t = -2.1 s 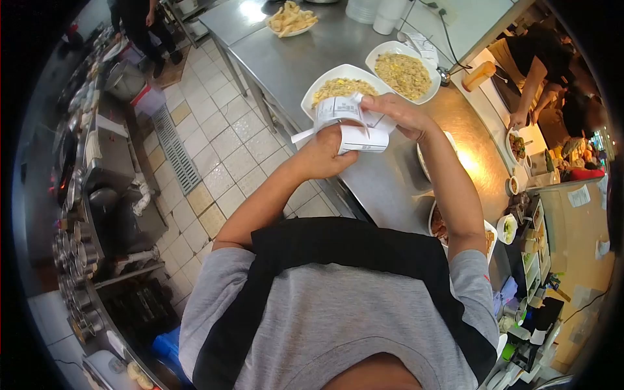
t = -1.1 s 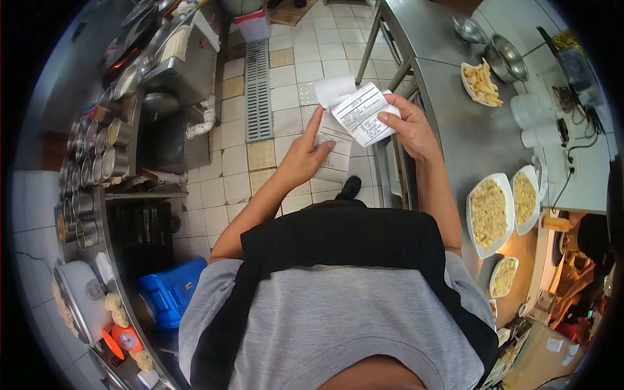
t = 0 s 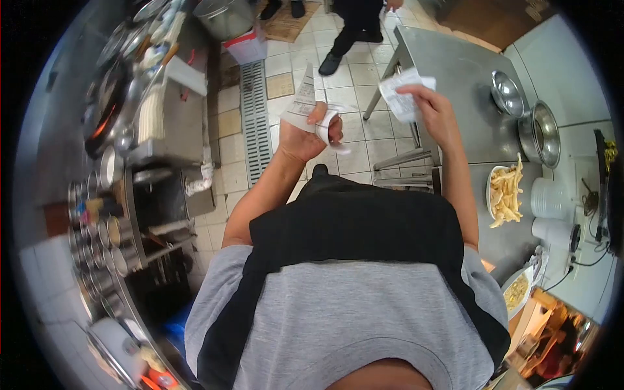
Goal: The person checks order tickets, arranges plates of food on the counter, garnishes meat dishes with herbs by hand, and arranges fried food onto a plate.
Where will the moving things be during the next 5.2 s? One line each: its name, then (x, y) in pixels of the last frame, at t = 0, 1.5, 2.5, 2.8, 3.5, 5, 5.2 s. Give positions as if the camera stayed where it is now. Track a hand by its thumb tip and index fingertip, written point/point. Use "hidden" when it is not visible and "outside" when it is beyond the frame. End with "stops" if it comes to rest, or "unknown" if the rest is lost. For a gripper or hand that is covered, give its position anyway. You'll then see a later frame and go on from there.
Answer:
bunch of white order tickets: (405, 94) outside outside outside outside outside outside
left hand: (301, 92)/(308, 121) outside outside outside unknown
right hand: (414, 99)/(400, 93) outside outside outside outside outside outside

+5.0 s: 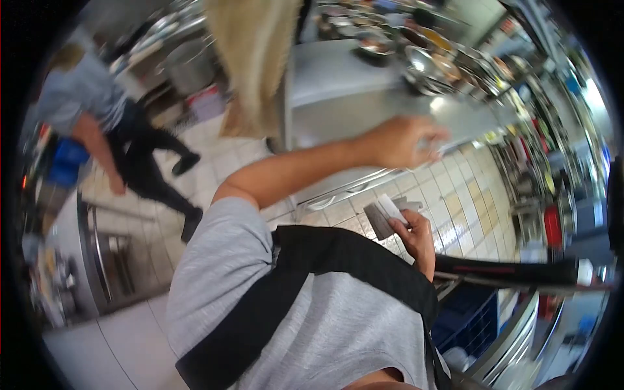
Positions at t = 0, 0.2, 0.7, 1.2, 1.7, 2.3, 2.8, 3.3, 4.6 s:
bunch of white order tickets: (386, 215) (332, 196) (182, 223) (144, 177) (112, 123) (76, 133) (54, 152) (40, 177) (27, 209)
left hand: (436, 157)/(443, 138) (324, 184)/(320, 172) (175, 230)/(175, 227) (138, 185)/(143, 182) (106, 132)/(107, 127) (71, 139)/(70, 137) (54, 159)/(53, 154) (39, 183)/(38, 179) (27, 209)/(27, 208)
right hand: (391, 221)/(394, 218) (335, 199)/(339, 193) (189, 214)/(193, 211) (148, 169)/(149, 170) (113, 116)/(111, 119) (80, 130)/(78, 130) (54, 154)/(53, 156) (39, 174)/(40, 177) (25, 205)/(26, 207)

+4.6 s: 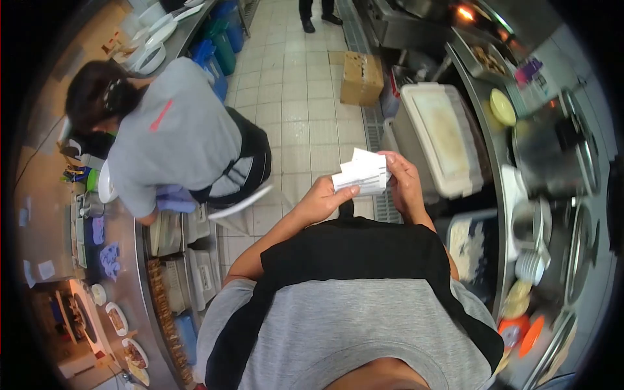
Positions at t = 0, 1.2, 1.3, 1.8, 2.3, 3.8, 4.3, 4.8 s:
bunch of white order tickets: (362, 175) outside outside outside outside outside outside outside
left hand: (356, 189)/(362, 182) outside outside outside outside outside outside outside
right hand: (389, 158)/(376, 155) outside outside outside outside outside outside outside

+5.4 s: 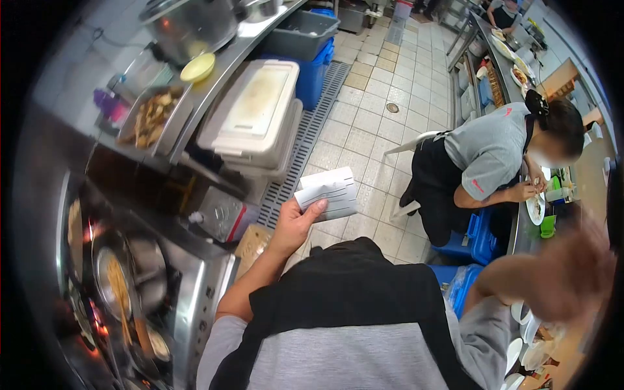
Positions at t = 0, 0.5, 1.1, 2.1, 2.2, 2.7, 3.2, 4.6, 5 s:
bunch of white order tickets: (328, 194) (383, 61) (428, 26) (507, 64) (514, 65) (533, 84) (538, 92) stops
left hand: (323, 202)/(328, 192) (370, 55)/(375, 58) (427, 21)/(426, 24) (507, 60)/(509, 63) (513, 61)/(518, 62) (528, 78)/(531, 82) (533, 86)/(537, 90) stops
right hand: (559, 262)/(586, 209) (406, 59)/(399, 61) (439, 31)/(437, 32) (508, 64)/(509, 67) (515, 67)/(516, 69) (551, 99)/(553, 102) (561, 224)/(556, 230) (560, 213)/(557, 219) (579, 195)/(577, 200)

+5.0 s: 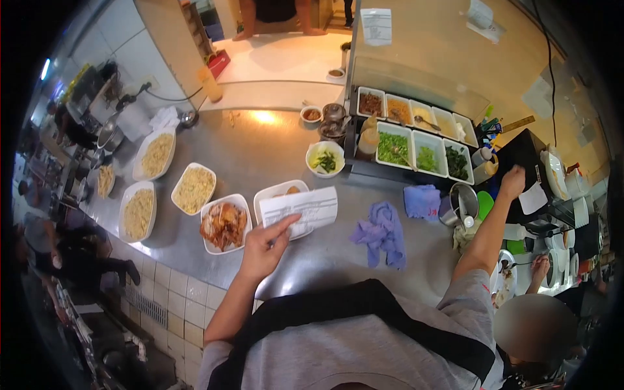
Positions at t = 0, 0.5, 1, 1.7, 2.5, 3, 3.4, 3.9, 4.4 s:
bunch of white order tickets: (299, 211) (323, 215) (354, 222) (284, 192) (269, 205) (281, 207) (286, 218) (291, 225) (297, 217)
white order ticket: hidden hidden hidden (408, 62) (401, 26) (407, 23) stops
left hand: (285, 236)/(295, 218) (302, 231)/(319, 218) (324, 232)/(343, 225) (284, 208)/(291, 193) (272, 220)/(277, 204) (282, 224)/(287, 209) (287, 231)/(292, 215) (291, 234)/(291, 211) (293, 231)/(300, 210)
right hand: (515, 165)/(516, 169) (364, 204)/(330, 178) (386, 216)/(389, 210) (415, 52)/(416, 52) (413, 15)/(414, 12) (469, 63)/(462, 55) (513, 168)/(513, 168) (495, 183)/(494, 188) (496, 197)/(494, 198)

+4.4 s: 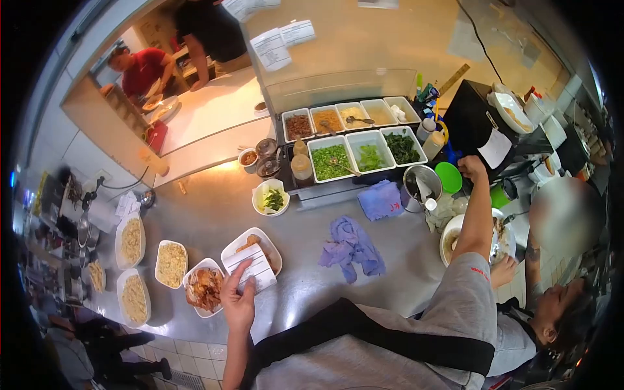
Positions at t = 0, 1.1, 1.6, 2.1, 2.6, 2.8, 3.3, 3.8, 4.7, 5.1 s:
bunch of white order tickets: (250, 269) (287, 272) (291, 196) (280, 193) (294, 140) (331, 74) (327, 35) (324, 35) (330, 33) (330, 33)
left hand: (252, 282)/(250, 263) (280, 287)/(297, 271) (279, 219)/(277, 200) (252, 206)/(256, 196) (278, 221)/(250, 184) (281, 245)/(249, 208) (257, 280)/(246, 265) (261, 282)/(249, 268) (294, 47)/(289, 49) (293, 51)/(290, 49)
right hand: (458, 161)/(457, 163) (290, 255)/(270, 246) (308, 172)/(312, 162) (311, 165)/(306, 163) (324, 101)/(314, 99) (343, 48)/(338, 48) (329, 15)/(323, 11) (323, 21)/(322, 16) (302, 48)/(310, 51) (296, 52)/(303, 55)

